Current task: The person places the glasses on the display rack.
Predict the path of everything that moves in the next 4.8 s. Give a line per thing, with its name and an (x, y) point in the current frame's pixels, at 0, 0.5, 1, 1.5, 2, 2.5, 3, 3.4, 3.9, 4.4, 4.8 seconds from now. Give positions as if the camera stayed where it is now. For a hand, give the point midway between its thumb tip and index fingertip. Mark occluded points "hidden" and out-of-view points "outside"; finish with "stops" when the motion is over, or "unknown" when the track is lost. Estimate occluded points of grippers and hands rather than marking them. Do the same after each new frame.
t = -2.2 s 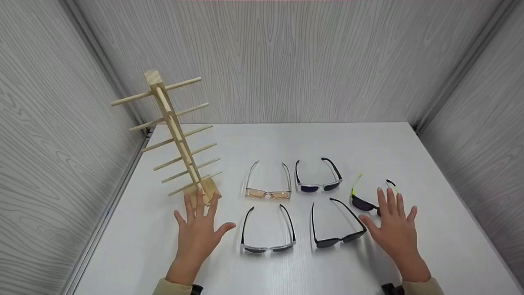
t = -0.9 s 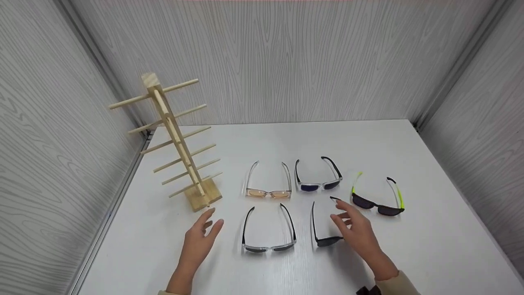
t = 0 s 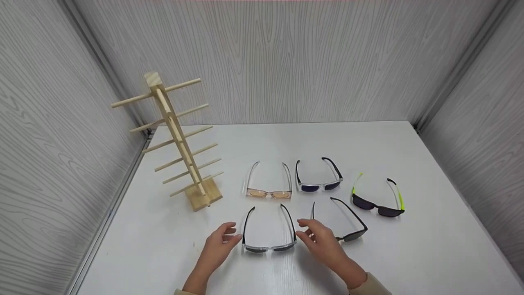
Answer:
clear-framed sunglasses with black arms: (269, 248) (269, 248) (269, 247) (267, 245) (262, 237) (258, 225) (250, 219) (242, 218) (230, 214) (221, 207) (217, 200)
left hand: (236, 224) (243, 233) (241, 232) (238, 231) (232, 224) (227, 216) (219, 215) (211, 217) (200, 214) (189, 208) (187, 201)
right hand: (292, 224) (285, 232) (283, 233) (283, 230) (277, 222) (272, 208) (263, 200) (255, 196) (242, 192) (232, 185) (229, 178)

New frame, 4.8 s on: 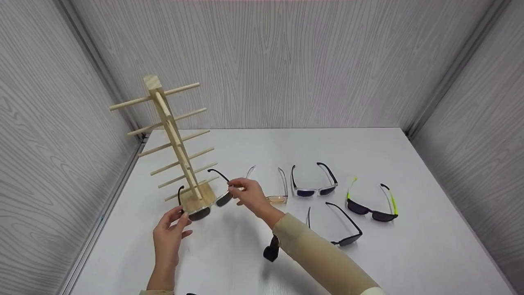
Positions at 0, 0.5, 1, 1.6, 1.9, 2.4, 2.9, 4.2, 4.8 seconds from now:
clear-framed sunglasses with black arms: (213, 205) (207, 199) (205, 198) (202, 203) stops
left hand: (182, 205) (177, 200) (175, 197) (173, 201) (170, 203) (167, 207) (170, 210) (204, 211) (223, 210)
right hand: (225, 182) (218, 179) (216, 180) (215, 185) (216, 186) (224, 184) (230, 185) (268, 194) (293, 193)

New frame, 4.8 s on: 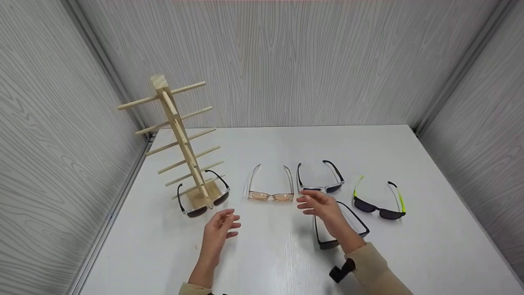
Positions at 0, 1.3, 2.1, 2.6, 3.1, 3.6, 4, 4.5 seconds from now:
left hand: (229, 208) (271, 210) (299, 218) (307, 225) (318, 232) (318, 231) (314, 226) (306, 219)
right hand: (299, 191) (362, 198) (375, 213) (366, 221) (363, 223) (361, 223) (359, 222) (355, 218)

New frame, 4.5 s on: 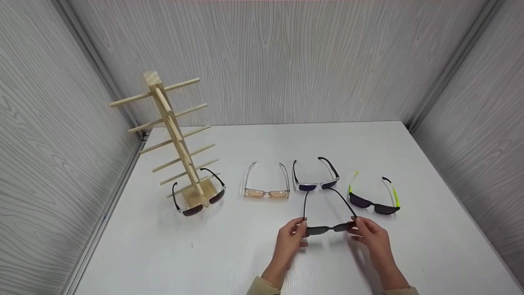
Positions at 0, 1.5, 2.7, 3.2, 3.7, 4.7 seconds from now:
all-black sunglasses: (332, 228) (309, 212) (287, 207) (278, 205) (268, 204) (246, 200)
left hand: (302, 216) (279, 203) (257, 201) (249, 201) (238, 202) (215, 201)
right hand: (350, 213) (328, 197) (306, 191) (296, 188) (286, 186) (263, 180)

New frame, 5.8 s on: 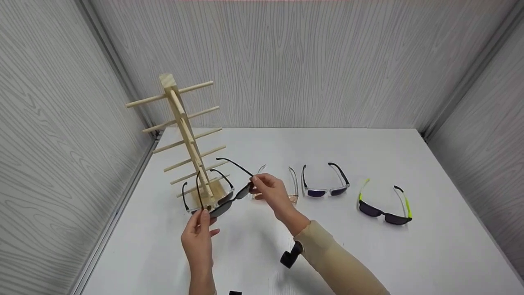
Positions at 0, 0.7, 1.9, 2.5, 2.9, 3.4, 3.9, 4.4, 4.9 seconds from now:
all-black sunglasses: (233, 199) (220, 196) (210, 193) stops
left hand: (204, 203) (189, 198) (179, 191) (178, 192) (179, 198) (183, 207) (195, 212) (208, 215) (223, 219)
right hand: (248, 176) (236, 173) (227, 174) (230, 174) (238, 176) (246, 190) (256, 194) (267, 201) (278, 204)

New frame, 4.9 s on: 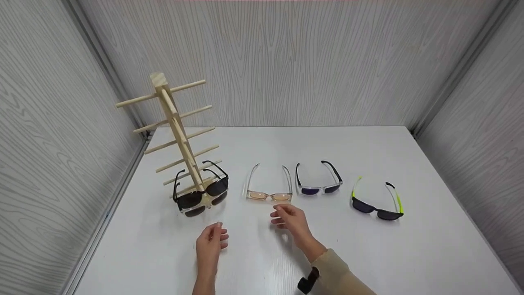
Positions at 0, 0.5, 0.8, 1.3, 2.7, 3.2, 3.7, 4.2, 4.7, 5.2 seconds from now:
left hand: (218, 219) (230, 217) (237, 214) (242, 198) (244, 189) (247, 190) (246, 190) (245, 192) (247, 194) (249, 194)
right hand: (273, 203) (282, 205) (287, 203) (293, 197) (288, 188) (287, 190) (287, 189) (290, 189) (292, 189) (296, 188)

